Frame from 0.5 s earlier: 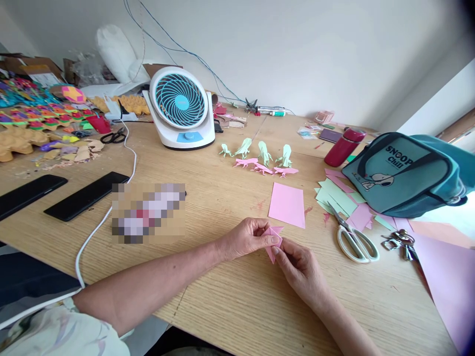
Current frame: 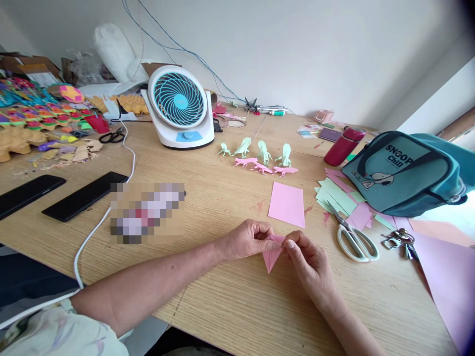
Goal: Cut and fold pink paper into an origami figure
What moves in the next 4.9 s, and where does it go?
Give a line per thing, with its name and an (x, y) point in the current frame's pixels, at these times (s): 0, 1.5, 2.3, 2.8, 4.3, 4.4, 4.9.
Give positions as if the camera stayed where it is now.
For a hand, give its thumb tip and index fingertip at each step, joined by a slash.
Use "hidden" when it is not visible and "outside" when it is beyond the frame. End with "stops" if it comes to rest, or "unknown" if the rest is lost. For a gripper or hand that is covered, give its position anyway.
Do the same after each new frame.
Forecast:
folded pink origami paper: (272, 251) (270, 242) (276, 238) (278, 238) (280, 236) (281, 237) (285, 234)
left hand: (287, 248)/(267, 247) (286, 248)/(273, 235) (286, 248)/(278, 237) (275, 234)/(278, 236) (283, 247)/(278, 232) (284, 247)/(278, 232) (281, 242)/(286, 237)
right hand: (286, 242)/(285, 254) (284, 237)/(284, 241) (288, 234)/(290, 233) (285, 238)/(280, 234) (282, 240)/(285, 224) stops

